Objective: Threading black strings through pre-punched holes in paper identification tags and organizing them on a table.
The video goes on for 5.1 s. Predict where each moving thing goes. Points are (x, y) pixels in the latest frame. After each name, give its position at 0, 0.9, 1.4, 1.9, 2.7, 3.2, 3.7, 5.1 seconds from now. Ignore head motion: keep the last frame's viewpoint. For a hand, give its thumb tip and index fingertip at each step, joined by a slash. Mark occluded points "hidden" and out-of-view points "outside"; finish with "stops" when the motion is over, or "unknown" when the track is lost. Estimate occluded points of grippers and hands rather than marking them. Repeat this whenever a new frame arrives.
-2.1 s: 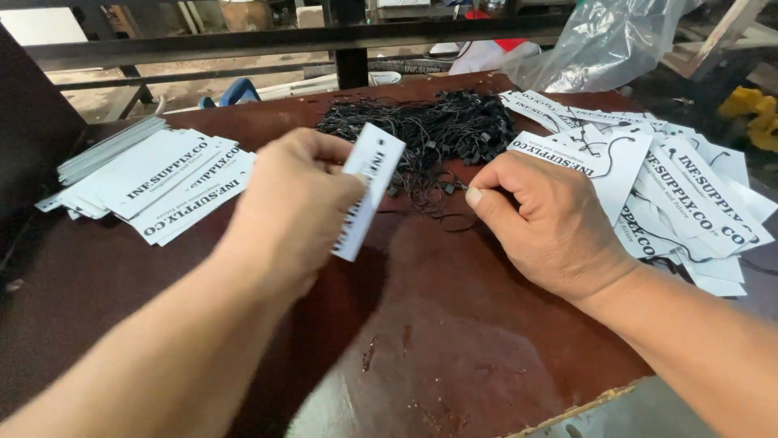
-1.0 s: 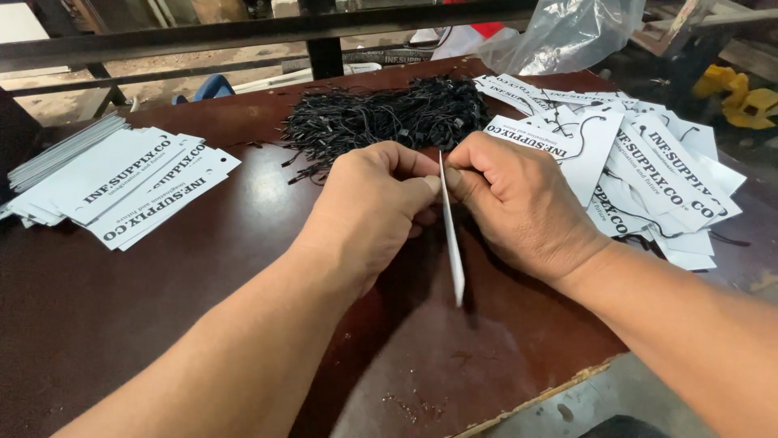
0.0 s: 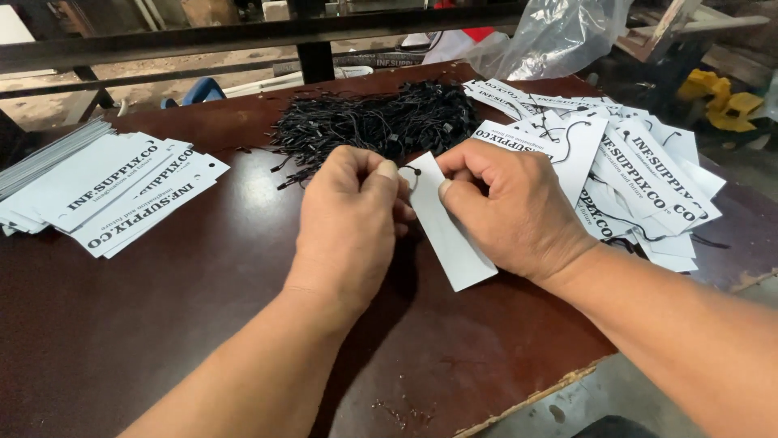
white paper tag: (450, 223) (478, 166) (544, 132) (583, 151) (539, 160) stops
black string: (408, 174) (381, 139) (522, 91) (549, 130) (520, 142) stops
black string: hidden hidden hidden hidden (412, 185) (418, 185) (432, 159) (481, 178)
left hand: (387, 172)/(392, 184) (295, 137)/(288, 149) (392, 177)/(401, 180) (408, 200)/(440, 186) (378, 169)/(389, 158) (418, 197)/(409, 206) (345, 158)/(346, 162) (447, 178)/(462, 182)
right hand: (456, 183)/(434, 182) (504, 138)/(499, 140) (569, 94)/(569, 73) (610, 122)/(583, 120) (430, 176)/(446, 192) (437, 167)/(428, 164) (515, 170)/(510, 162) (506, 179)/(495, 170)

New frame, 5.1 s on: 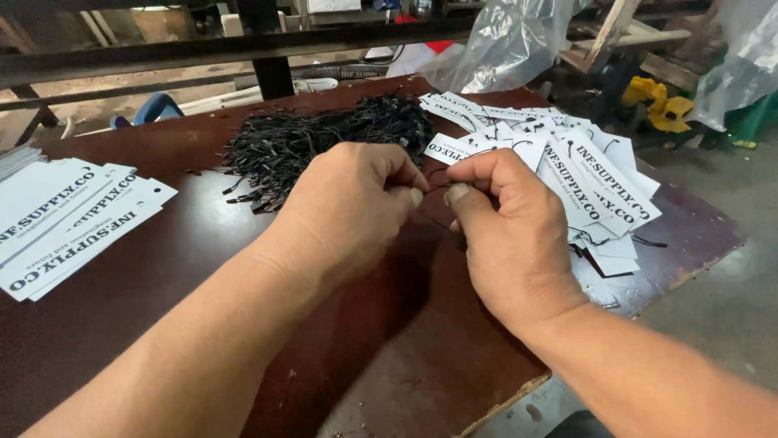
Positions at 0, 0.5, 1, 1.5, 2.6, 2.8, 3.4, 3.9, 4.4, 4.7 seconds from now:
white paper tag: (43, 209) (43, 209) (43, 209) (43, 209) (43, 209) (70, 170) (87, 162) (305, 232) (374, 262) (383, 268)
black string: (435, 191) (393, 139) (417, 211) (404, 232) (397, 260) (394, 261) (393, 260) (399, 254) (405, 207) (408, 213)
left hand: (401, 192)/(417, 195) (273, 119)/(282, 137) (411, 211)/(404, 194) (381, 220)/(389, 216) (297, 194)/(301, 165) (153, 208)/(109, 192) (102, 165)/(72, 178) (293, 187)/(299, 165) (393, 213)/(394, 184) (408, 221)/(405, 199)
right hand: (459, 191)/(449, 182) (494, 180)/(488, 167) (425, 239)/(401, 155) (423, 219)/(417, 225) (410, 228)/(414, 245) (412, 228)/(416, 248) (410, 228)/(415, 247) (425, 218)/(422, 231) (425, 205)/(428, 219) (428, 207)/(428, 220)

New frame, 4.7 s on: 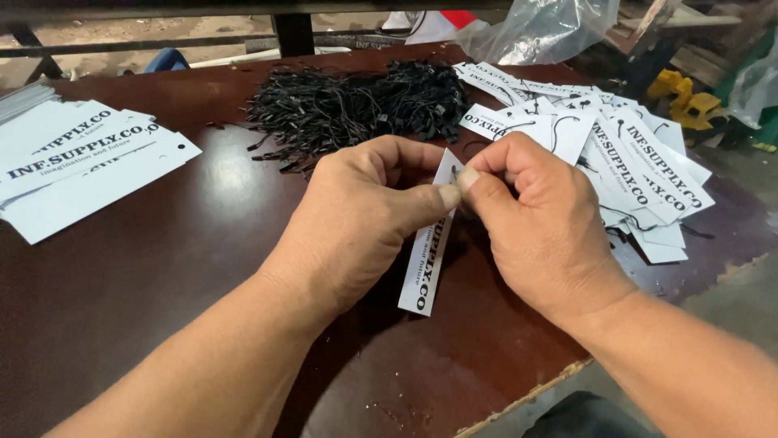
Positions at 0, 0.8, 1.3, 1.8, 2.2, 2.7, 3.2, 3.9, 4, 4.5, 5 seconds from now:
white paper tag: (432, 234) (501, 245) (483, 234) (489, 225) (506, 203) (514, 155) (631, 85) (604, 137) stops
black string: (457, 178) (457, 170) (428, 160) (385, 135) (395, 132) (519, 116) (617, 52) (568, 114) (568, 114) (568, 114) hidden
black string: hidden hidden hidden hidden hidden hidden hidden (376, 178) (376, 178) (385, 177) (424, 146)
left hand: (459, 186)/(453, 164) (446, 172)/(438, 194) (388, 145)/(386, 161) (279, 100)/(279, 120) (273, 105)/(256, 120) (413, 190)/(411, 191) (404, 176)/(411, 172) (302, 149)/(322, 137) (312, 150)/(330, 143) (371, 183)/(384, 163) (366, 152)/(372, 155)
right hand: (472, 175)/(471, 190) (465, 172)/(452, 205) (482, 179)/(473, 187) (503, 169)/(495, 155) (526, 159)/(508, 151) (532, 158)/(554, 104) (630, 93)/(649, 36) (427, 158)/(408, 152) (400, 168)/(393, 165) (399, 170)/(408, 174) (483, 147)/(481, 155)

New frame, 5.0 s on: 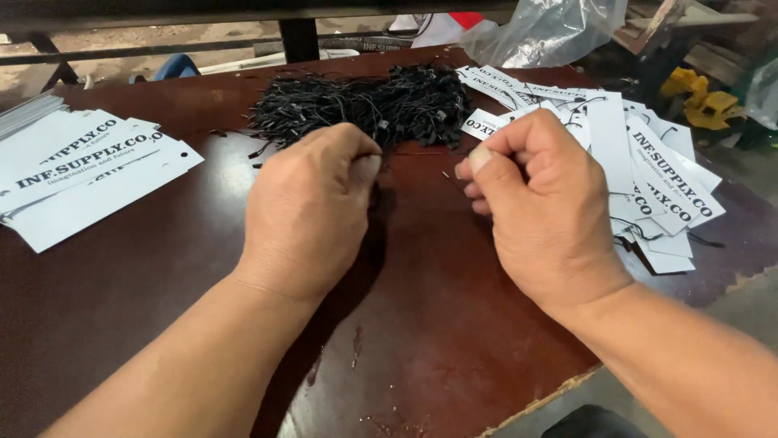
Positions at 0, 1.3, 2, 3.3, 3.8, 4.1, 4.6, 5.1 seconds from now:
white paper tag: (109, 198) (109, 198) (109, 198) (110, 161) (187, 108) (380, 200) (407, 242) (400, 219)
black string: (423, 156) (428, 219) (430, 204) (436, 214) (439, 204) (441, 202) (442, 186) (444, 184)
left hand: (365, 161)/(371, 164) (427, 186)/(423, 134) (420, 199)/(414, 225) (128, 144)/(97, 158) (180, 121)/(183, 113) (350, 194)/(380, 152) (421, 225)/(453, 187) (395, 220)/(429, 172)
right hand: (482, 156)/(479, 165) (437, 228)/(421, 206) (440, 204)/(443, 213) (445, 203)/(451, 219) (448, 197)/(452, 214) (450, 195)/(455, 212) (461, 187)/(460, 200) (463, 186)/(465, 197)

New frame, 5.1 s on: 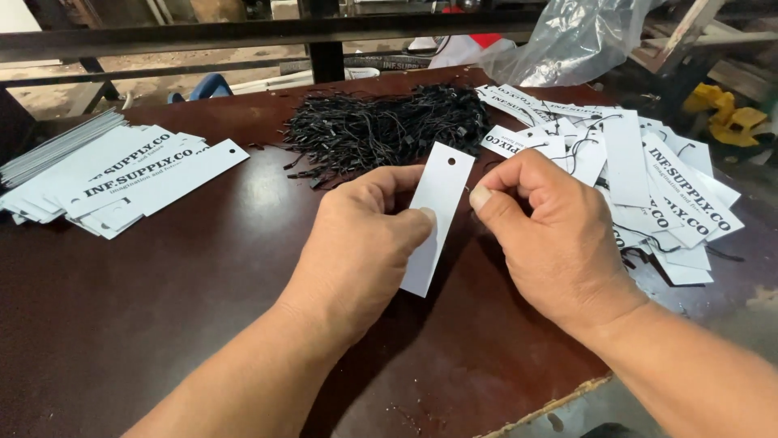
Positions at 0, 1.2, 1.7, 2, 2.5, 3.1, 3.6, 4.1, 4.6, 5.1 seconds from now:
white paper tag: (435, 219) (504, 259) (507, 221) (518, 210) (521, 204) (625, 180) stops
black string: (469, 192) (451, 211) (425, 163) (386, 151) (438, 180) (592, 149) (589, 156) stops
black string: hidden hidden hidden hidden hidden hidden (370, 187) (401, 192) (460, 185) (441, 162)
left hand: (424, 224)/(455, 182) (448, 207)/(435, 229) (354, 163)/(347, 173) (260, 145)/(261, 148) (319, 161)/(311, 168) (341, 181)/(343, 192) (343, 198)/(349, 198) (358, 203)/(364, 204) (442, 199)/(458, 191) (346, 169)/(353, 172)
right hand: (486, 196)/(487, 206) (485, 213)/(457, 241) (512, 183)/(517, 203) (529, 171)/(528, 183) (540, 184)/(544, 138) (642, 132)/(626, 105) (381, 192)/(377, 192) (431, 159)/(438, 176) (476, 183)/(479, 190) (535, 164)/(535, 161)

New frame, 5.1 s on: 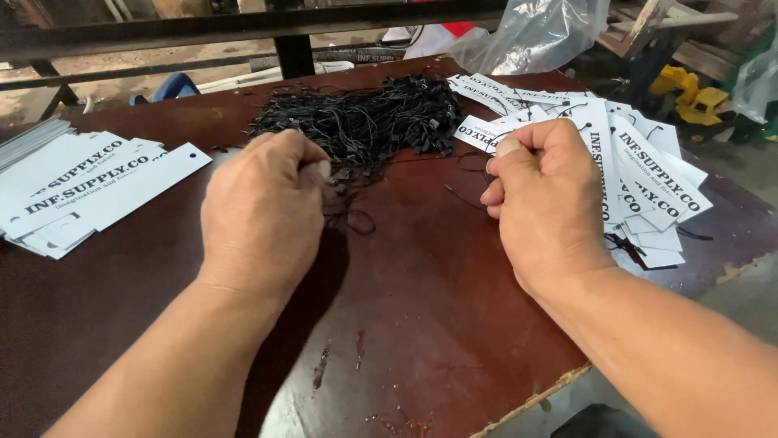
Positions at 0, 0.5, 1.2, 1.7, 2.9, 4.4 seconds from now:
white paper tag: (141, 190) (141, 190) (141, 190) (141, 190) (133, 188) (431, 252)
black string: (411, 158) (401, 166) (421, 201) (404, 209) (433, 230) (421, 196)
left hand: (313, 171)/(321, 173) (295, 173)/(299, 180) (391, 201)/(392, 183) (386, 207)/(397, 196) (153, 164)/(135, 165) (415, 194)/(420, 202)
right hand: (506, 157)/(505, 153) (513, 157)/(508, 155) (430, 218)/(407, 155) (426, 206)/(422, 210) (443, 193)/(443, 211) (424, 192)/(427, 212)

